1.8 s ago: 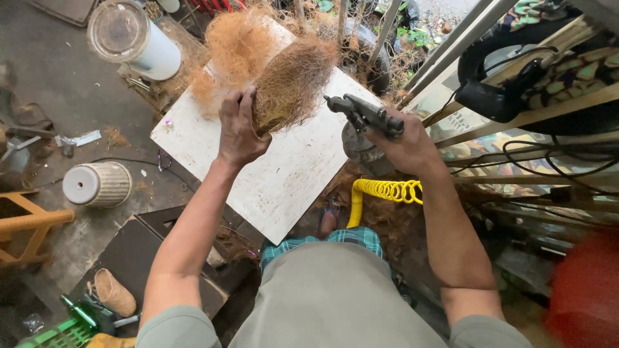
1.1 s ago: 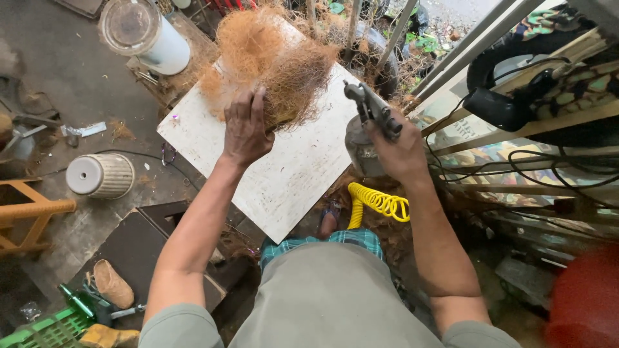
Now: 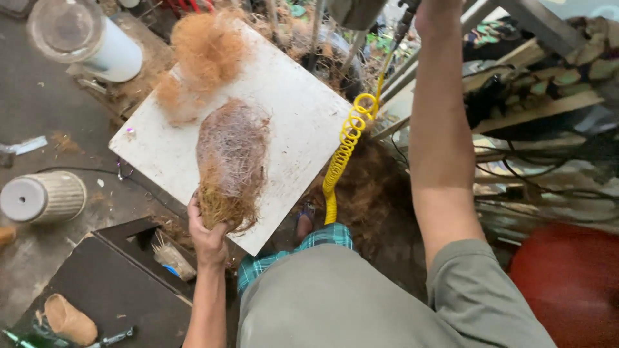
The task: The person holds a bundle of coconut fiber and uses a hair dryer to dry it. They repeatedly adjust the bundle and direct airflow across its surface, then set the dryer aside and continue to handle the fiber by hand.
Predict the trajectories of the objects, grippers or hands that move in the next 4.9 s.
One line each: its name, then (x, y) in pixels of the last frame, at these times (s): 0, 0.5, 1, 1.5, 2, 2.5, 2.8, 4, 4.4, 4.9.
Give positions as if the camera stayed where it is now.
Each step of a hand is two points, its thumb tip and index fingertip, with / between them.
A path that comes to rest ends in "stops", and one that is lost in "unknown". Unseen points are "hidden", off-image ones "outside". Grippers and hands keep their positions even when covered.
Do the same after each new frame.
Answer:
coconut fiber bundle wrapped on a shoe form: (232, 164) (257, 156) (249, 154) (218, 157) (197, 148) (169, 168) (153, 180) (139, 232) (139, 244) (78, 283)
black hair dryer: (484, 100) (484, 100) (484, 100) (547, 132) (322, 155) (104, 210) (58, 239) (124, 255) (123, 271) (171, 269)
left hand: (226, 220)/(204, 191) (248, 207)/(228, 176) (241, 211)/(220, 180) (215, 210)/(194, 186) (193, 200)/(167, 177) (169, 223)/(140, 197) (156, 234)/(124, 207) (167, 286)/(120, 266) (170, 290)/(123, 279) (133, 329)/(88, 332)

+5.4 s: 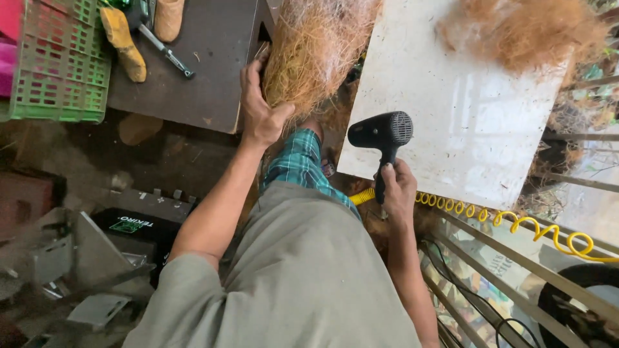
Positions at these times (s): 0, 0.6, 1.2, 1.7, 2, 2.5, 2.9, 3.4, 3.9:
coconut fiber bundle wrapped on a shoe form: (314, 48) (308, 50) outside outside outside outside outside (398, 4) (414, 13)
black hair dryer: (383, 134) (382, 129) (351, 117) (346, 97) (369, 77) (342, 51) (378, 70) (490, 62) (504, 55)
left hand: (288, 102)/(266, 63) (282, 96)/(250, 52) (298, 27)/outside (315, 1)/outside (323, 25)/outside (319, 6)/outside (309, 10)/outside (333, 27)/outside (344, 33)/outside
right hand: (387, 165)/(381, 162) (382, 160)/(377, 159) (353, 143)/(353, 145) (339, 123)/(342, 123) (351, 110)/(357, 103) (326, 84)/(339, 77) (363, 104)/(367, 101) (451, 100)/(450, 92) (465, 96)/(464, 91)

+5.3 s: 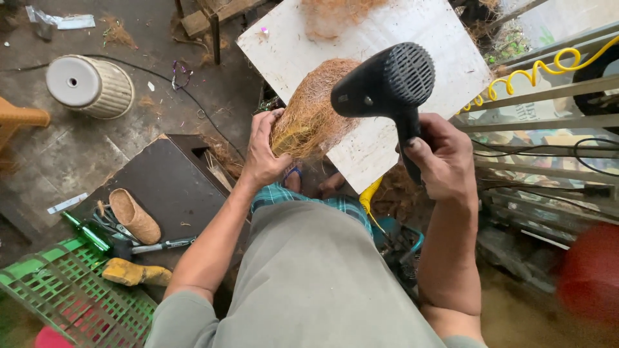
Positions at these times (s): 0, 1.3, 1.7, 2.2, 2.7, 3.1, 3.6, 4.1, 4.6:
coconut fiber bundle wrapped on a shoe form: (314, 109) (323, 98) (322, 95) (322, 94) (320, 95) (317, 91) (321, 86) (327, 94) (318, 109)
black hair dryer: (389, 89) (439, 82) (441, 83) (468, 69) (435, 70) (389, 106) (395, 118) (469, 74) (384, 83)
right hand: (409, 137)/(405, 128) (446, 134)/(432, 128) (442, 135)/(430, 127) (471, 125)/(451, 115) (446, 124)/(428, 116) (407, 156)/(400, 144) (412, 168)/(406, 157) (468, 130)/(449, 122) (403, 139)/(398, 124)

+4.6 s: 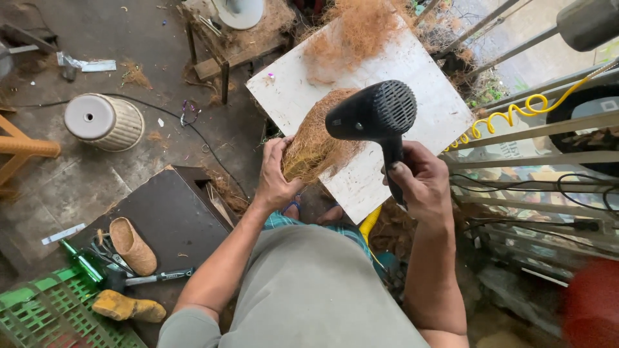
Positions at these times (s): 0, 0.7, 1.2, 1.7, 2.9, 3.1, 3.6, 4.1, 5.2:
coconut fiber bundle wrapped on a shoe form: (319, 140) (319, 139) (327, 128) (324, 124) (317, 116) (305, 111) (297, 108) (295, 112) (317, 120)
black hair dryer: (377, 116) (378, 111) (438, 105) (428, 107) (388, 132) (390, 133) (317, 177) (329, 181) (438, 111)
left hand: (296, 182)/(291, 138) (294, 180)/(290, 137) (288, 178)/(285, 137) (288, 174)/(286, 133) (285, 171)/(279, 131) (279, 166)/(267, 128) (273, 164)/(256, 126) (273, 168)/(256, 130) (285, 176)/(276, 135)
right hand: (395, 164)/(390, 152) (393, 158)/(391, 148) (445, 150)/(432, 144) (442, 151)/(424, 144) (409, 170)/(402, 162) (403, 172)/(397, 166) (332, 200)/(331, 191) (349, 202)/(350, 194) (447, 158)/(426, 146)

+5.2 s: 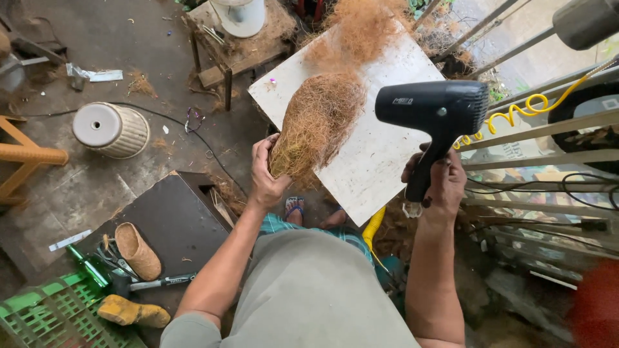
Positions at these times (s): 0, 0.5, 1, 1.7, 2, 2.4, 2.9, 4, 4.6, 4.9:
coconut fiber bundle wrapped on a shoe form: (317, 124) (326, 131) (318, 142) (321, 126) (324, 123) (324, 123) (328, 126) (368, 132) (436, 134) (440, 136)
black hair dryer: (435, 112) (432, 106) (362, 123) (400, 131) (383, 148) (380, 147) (433, 103) (608, 185) outside outside
left hand: (286, 179)/(277, 138) (292, 180)/(286, 140) (306, 178)/(295, 136) (293, 178)/(285, 142) (298, 175)/(289, 139) (296, 177)/(289, 140) (295, 177)/(291, 140) (340, 177)/(338, 140) (410, 170)/(405, 139) (417, 174)/(407, 141)
right hand: (445, 158)/(425, 147) (441, 152)/(423, 143) (381, 168)/(374, 155) (412, 172)/(403, 164) (397, 188)/(390, 175) (395, 186)/(389, 175) (439, 152)/(424, 142) (587, 187)/(593, 171) outside outside

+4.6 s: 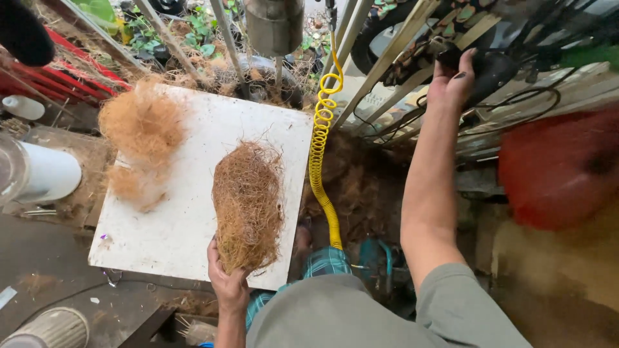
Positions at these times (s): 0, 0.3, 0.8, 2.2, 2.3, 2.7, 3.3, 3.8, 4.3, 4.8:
coconut fiber bundle wrapped on a shoe form: (248, 206) (256, 199) (263, 199) (225, 286) (238, 276) (217, 287) (197, 285) (186, 287) (178, 290) (177, 296)
black hair dryer: (484, 70) (476, 76) (395, 72) stops
left hand: (242, 267)/(224, 234) (254, 260)/(230, 230) (264, 253)/(237, 227) outside/(202, 322) outside/(200, 326) (169, 296)/(190, 268) (137, 312)/(185, 271) (133, 303)/(183, 275) (131, 304)/(186, 270) (135, 308)/(189, 262)
right hand: (474, 53)/(467, 53) (465, 51)/(460, 51) (441, 55)/(428, 51) (253, 250)/(231, 255) (257, 251)/(234, 257) (226, 257)/(205, 266) (222, 243)/(210, 242) (203, 247)/(195, 243) (209, 255)/(213, 229) (140, 301)/(118, 262)

